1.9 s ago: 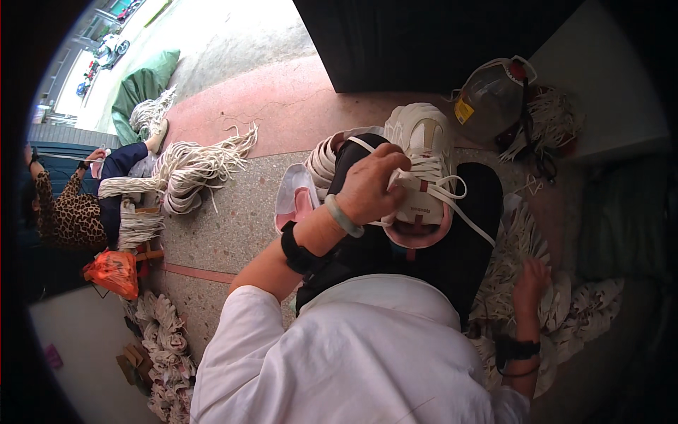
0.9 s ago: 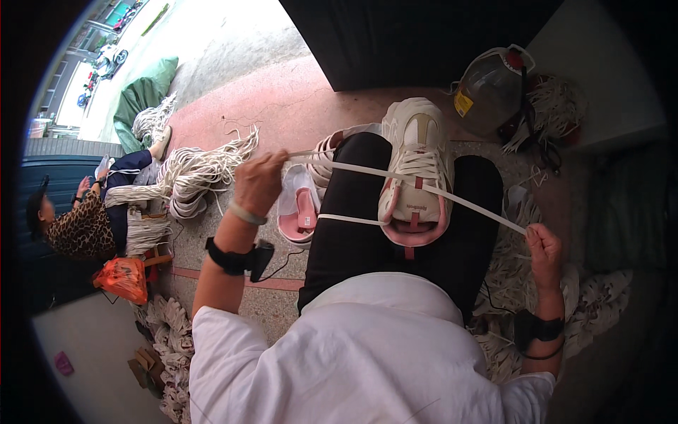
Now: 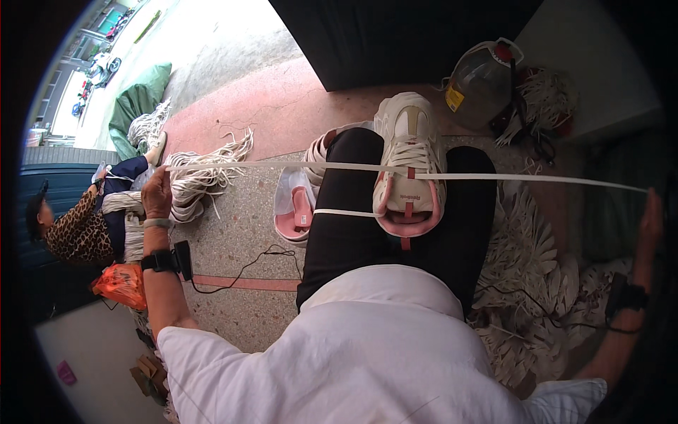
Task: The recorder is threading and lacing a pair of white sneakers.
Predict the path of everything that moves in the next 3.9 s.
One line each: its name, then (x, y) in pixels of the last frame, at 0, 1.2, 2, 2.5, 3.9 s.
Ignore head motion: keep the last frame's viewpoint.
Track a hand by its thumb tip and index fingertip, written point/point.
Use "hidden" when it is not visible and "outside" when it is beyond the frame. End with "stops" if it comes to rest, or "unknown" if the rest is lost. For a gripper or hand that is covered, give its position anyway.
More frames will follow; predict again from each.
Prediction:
left hand: (167, 170)/(168, 170) (362, 152)/(373, 155) (374, 175)/(374, 176) stops
right hand: (651, 204)/(652, 188) (466, 153)/(458, 170) (449, 158)/(450, 157) (470, 161)/(469, 164) (444, 174)/(443, 166)

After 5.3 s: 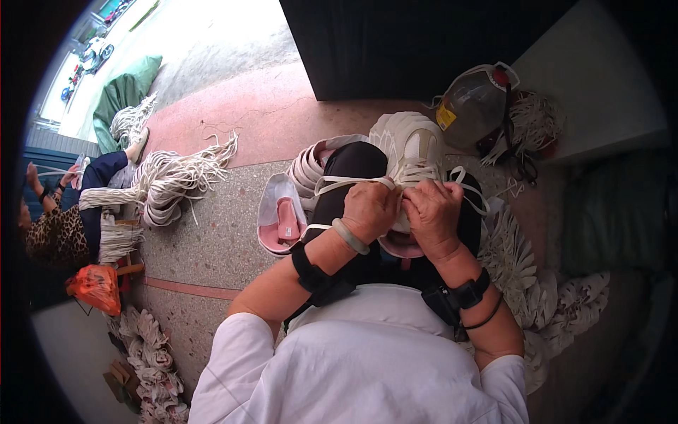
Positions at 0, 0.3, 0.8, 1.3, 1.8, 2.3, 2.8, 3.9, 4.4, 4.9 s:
white and pink sneaker: (410, 170) (413, 176) (412, 184) (412, 184) (415, 183) (412, 177) (414, 179) (411, 185) stops
white shoelace: (411, 178) (415, 180) (413, 191) (414, 192) (422, 191) (435, 184) (443, 184) (412, 193) (416, 199) (417, 199)
left hand: (395, 188)/(389, 196) (388, 171)/(392, 177) (364, 162)/(372, 166) (362, 167)/(369, 168) (402, 192)/(407, 187) (418, 205)/(422, 195) (431, 224)/(434, 199) (391, 208)/(388, 195) (364, 237)/(360, 238) (288, 218)/(293, 205)
right hand: (406, 200)/(409, 200) (411, 206)/(412, 205) (521, 279)/(521, 277) (446, 228)/(448, 220) (479, 265)/(488, 247) (430, 212)/(439, 189) (437, 209)/(438, 187) (437, 197)/(437, 185) (447, 215)/(449, 207) (519, 246)/(522, 238)

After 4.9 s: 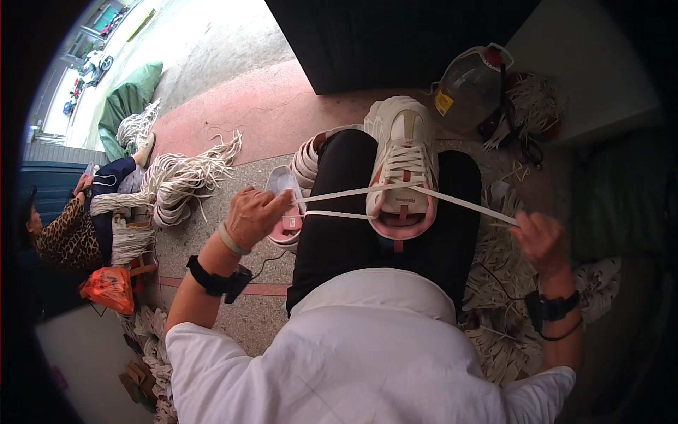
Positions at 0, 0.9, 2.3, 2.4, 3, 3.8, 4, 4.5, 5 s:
white shoelace: (405, 180) (400, 177) (406, 171) (405, 171) (401, 167) (396, 163) (396, 159) (411, 175) (404, 169)
left hand: (283, 207)/(286, 194) (362, 183)/(359, 201) (373, 171)/(372, 168) (373, 171)/(373, 168) (381, 176)/(379, 169) (383, 202)/(386, 179) (384, 193)/(386, 167) (384, 200)/(387, 179) (416, 202)/(419, 189)
right hand: (517, 224)/(519, 215) (438, 188)/(431, 191) (434, 184)/(442, 189) (436, 187)/(445, 192) (401, 196)/(400, 193) (394, 186)/(396, 181) (392, 185)/(393, 184) (519, 262)/(520, 259) (424, 200)/(430, 177)

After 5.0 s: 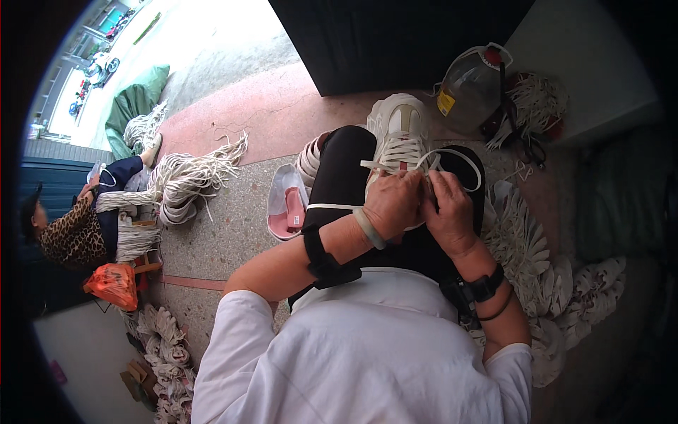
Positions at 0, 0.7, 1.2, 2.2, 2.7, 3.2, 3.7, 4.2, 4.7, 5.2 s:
white and pink sneaker: (400, 159) (403, 162) (409, 163) (417, 162) (416, 156) (406, 157) (400, 162) stops
white shoelace: (406, 162) (405, 176) (407, 173) (414, 178) (422, 181) (424, 157) (407, 174) (400, 171) stops
left hand: (418, 195)/(420, 182) (340, 217)/(342, 214) (350, 186)/(347, 163) (393, 181)/(386, 172) (393, 224)/(391, 218) (350, 155)/(349, 149) (298, 186)/(296, 187) (266, 161)/(257, 181) (322, 174)/(313, 186) (339, 195)/(342, 205)
right hand: (426, 193)/(431, 170) (434, 195)/(433, 175) (433, 213)/(444, 188) (510, 239)/(513, 232) (558, 255)/(555, 248) (614, 164)/(620, 172) (479, 214)/(476, 220) (434, 192)/(432, 192) (428, 176)/(428, 175) (425, 180)/(425, 179)

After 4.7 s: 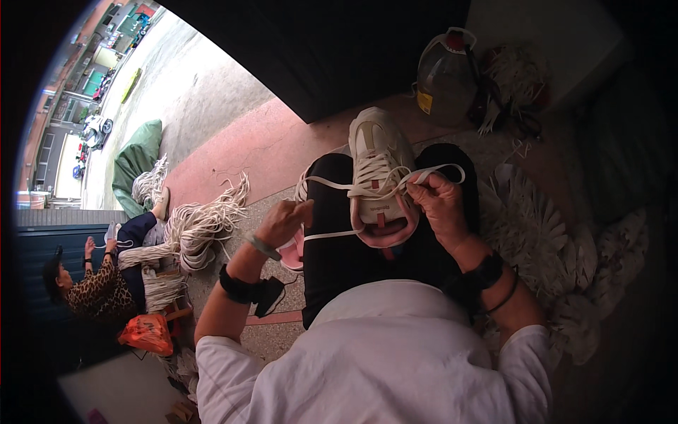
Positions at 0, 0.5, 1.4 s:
white shoelace: (381, 183) (381, 187) (399, 179)
left hand: (311, 207)/(307, 219) (329, 224)/(336, 232) (378, 199)/(372, 190)
right hand: (409, 187)/(409, 186) (408, 192)/(407, 191) (390, 207)/(389, 209)

